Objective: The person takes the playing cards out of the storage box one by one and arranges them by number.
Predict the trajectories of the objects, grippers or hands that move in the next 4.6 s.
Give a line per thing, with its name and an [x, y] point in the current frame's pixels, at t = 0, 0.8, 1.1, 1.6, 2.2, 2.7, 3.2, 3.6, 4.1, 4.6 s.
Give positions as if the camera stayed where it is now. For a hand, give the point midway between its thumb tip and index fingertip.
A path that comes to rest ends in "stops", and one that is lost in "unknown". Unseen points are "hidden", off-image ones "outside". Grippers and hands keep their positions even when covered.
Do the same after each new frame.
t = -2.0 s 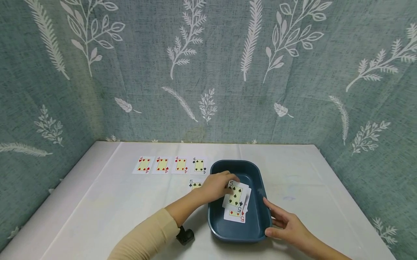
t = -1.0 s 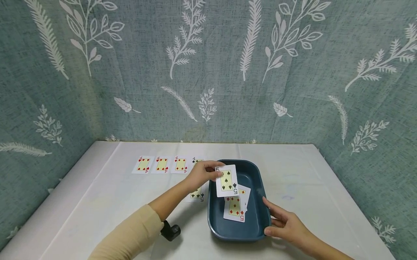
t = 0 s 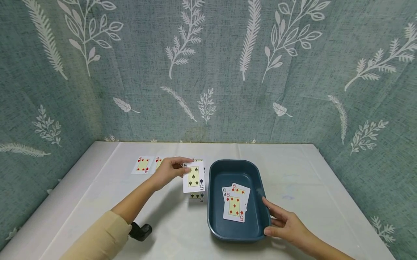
five of spades card: [194, 177] [175, 183] [173, 186] [174, 190] stops
left hand: [187, 165] [169, 172] [169, 175] [169, 179] [170, 181] [170, 181] [170, 181] [176, 177] [188, 173] [204, 169]

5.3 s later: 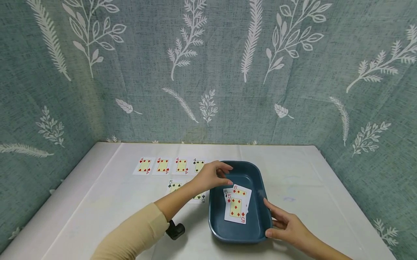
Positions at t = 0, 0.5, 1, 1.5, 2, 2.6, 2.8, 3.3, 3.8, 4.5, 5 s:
five of diamonds card: [236, 208] [236, 208] [236, 208] [235, 208] [237, 208] [237, 210] [237, 209] [238, 204] [241, 201] [234, 194] [217, 187]
left hand: [227, 175] [237, 184] [236, 192] [233, 198] [232, 200] [231, 201] [231, 200] [234, 195] [235, 191] [228, 182] [212, 178]

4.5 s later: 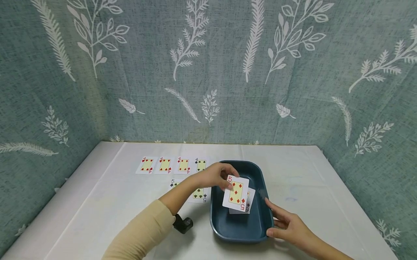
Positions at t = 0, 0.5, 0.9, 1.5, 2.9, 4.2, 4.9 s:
five of diamonds card: [236, 193] [219, 187] [207, 187] [191, 184] [155, 187] [155, 188] [157, 190]
left hand: [230, 182] [214, 177] [203, 178] [186, 175] [151, 177] [152, 181] [155, 179]

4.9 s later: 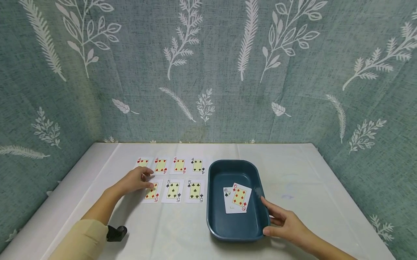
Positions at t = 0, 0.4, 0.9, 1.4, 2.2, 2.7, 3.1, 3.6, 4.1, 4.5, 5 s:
six of diamonds card: [239, 197] [239, 197] [239, 197] [239, 197] [239, 197] [239, 197] [239, 197] [238, 199] [237, 199] [239, 195] [242, 188]
left hand: [150, 180] [157, 171] [176, 166] [198, 167] [227, 176] [235, 180] [232, 186] [232, 191] [229, 193] [232, 185] [234, 176]

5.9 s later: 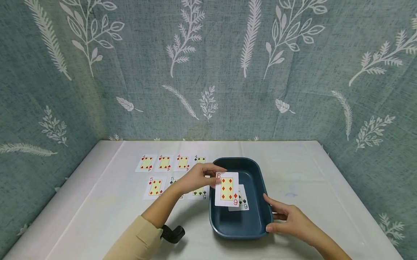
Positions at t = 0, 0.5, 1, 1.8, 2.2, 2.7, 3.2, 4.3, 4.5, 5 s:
six of diamonds card: [227, 189] [205, 196] [189, 202] [198, 217] [196, 219] stops
left hand: [218, 177] [196, 183] [180, 190] [187, 205] [187, 207] [186, 206] [187, 207] [208, 180] [213, 179] [224, 184]

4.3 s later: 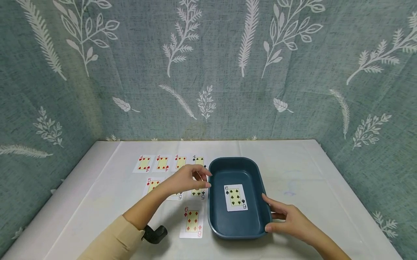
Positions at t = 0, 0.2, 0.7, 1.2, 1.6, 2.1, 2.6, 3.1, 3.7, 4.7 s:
six of spades card: [235, 198] [235, 198] [235, 198] [235, 198] [235, 198] [234, 201] [236, 198] [234, 192] [221, 194] [173, 201]
left hand: [205, 181] [211, 179] [222, 184] [227, 187] [229, 188] [226, 193] [228, 187] [226, 180] [210, 181] [163, 189]

